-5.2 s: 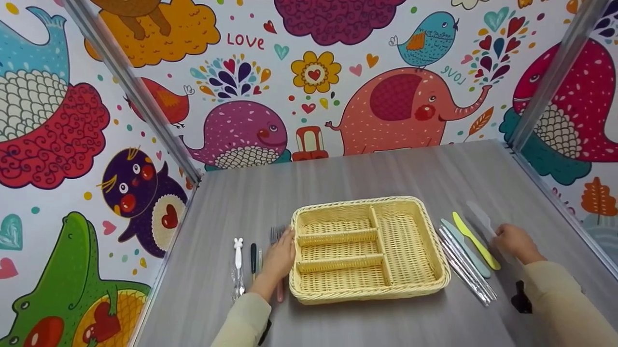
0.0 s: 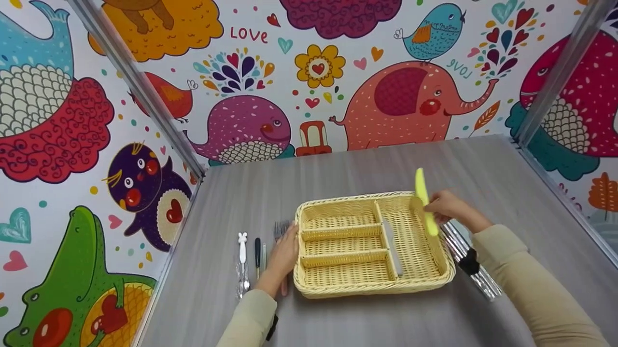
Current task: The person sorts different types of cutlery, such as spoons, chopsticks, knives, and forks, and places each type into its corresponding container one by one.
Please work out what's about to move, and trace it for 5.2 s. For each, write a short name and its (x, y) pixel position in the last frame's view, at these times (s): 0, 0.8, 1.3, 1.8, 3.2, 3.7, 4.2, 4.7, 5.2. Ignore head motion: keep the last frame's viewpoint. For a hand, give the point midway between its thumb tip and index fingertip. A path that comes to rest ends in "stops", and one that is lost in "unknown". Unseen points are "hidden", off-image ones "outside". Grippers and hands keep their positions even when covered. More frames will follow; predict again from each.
yellow knife: (426, 202) (405, 236) (407, 240) stops
pale teal knife: (464, 234) (464, 234) (464, 234) (464, 234) (464, 234) (466, 235) (469, 231) (428, 205) (406, 223)
right hand: (422, 217) (409, 249) (413, 255) (411, 250) (476, 248) (476, 251) (471, 236) (428, 214) (406, 230)

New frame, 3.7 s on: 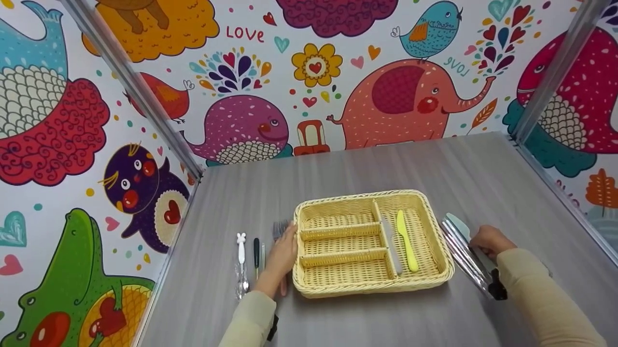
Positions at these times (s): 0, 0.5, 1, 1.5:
pale teal knife: (464, 233) (468, 229) (426, 203) (405, 222)
right hand: (475, 249) (469, 234) (427, 212) (404, 228)

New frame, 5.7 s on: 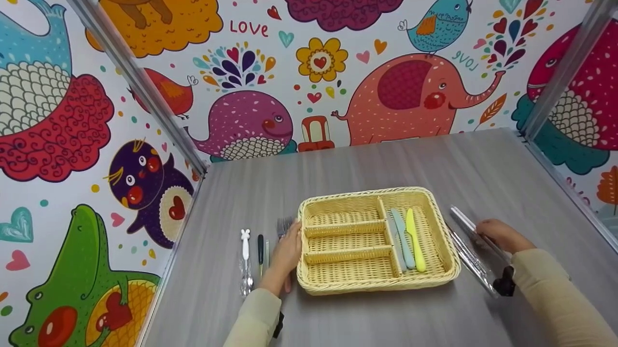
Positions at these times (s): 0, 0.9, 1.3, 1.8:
white-handled metal chopsticks: (480, 235) (382, 213) (348, 263) (350, 279)
right hand: (474, 238) (385, 221) (352, 268) (352, 282)

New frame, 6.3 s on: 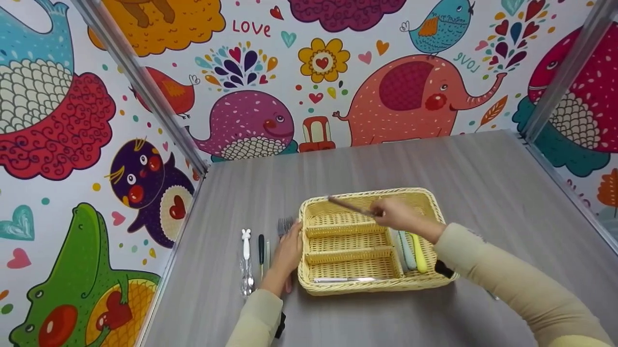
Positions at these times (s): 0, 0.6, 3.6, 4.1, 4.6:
brown-handled metal chopsticks: (368, 212) (350, 262) (347, 272) stops
pink-handled metal chopsticks: hidden hidden (478, 271) (477, 270) (429, 263)
right hand: (376, 221) (359, 268) (459, 255) (458, 254) unknown

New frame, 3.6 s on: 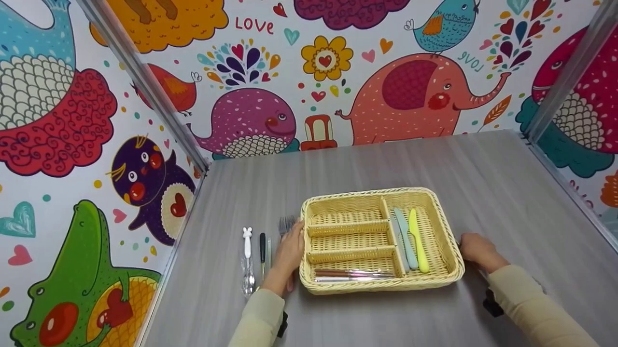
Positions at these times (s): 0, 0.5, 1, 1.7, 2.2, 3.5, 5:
pink-handled metal chopsticks: (480, 272) (479, 270) (431, 263) (358, 252) (346, 270) (353, 272) (353, 272)
left hand: (304, 231) (304, 231) (304, 230) (304, 230) (304, 231) (304, 230) (240, 266)

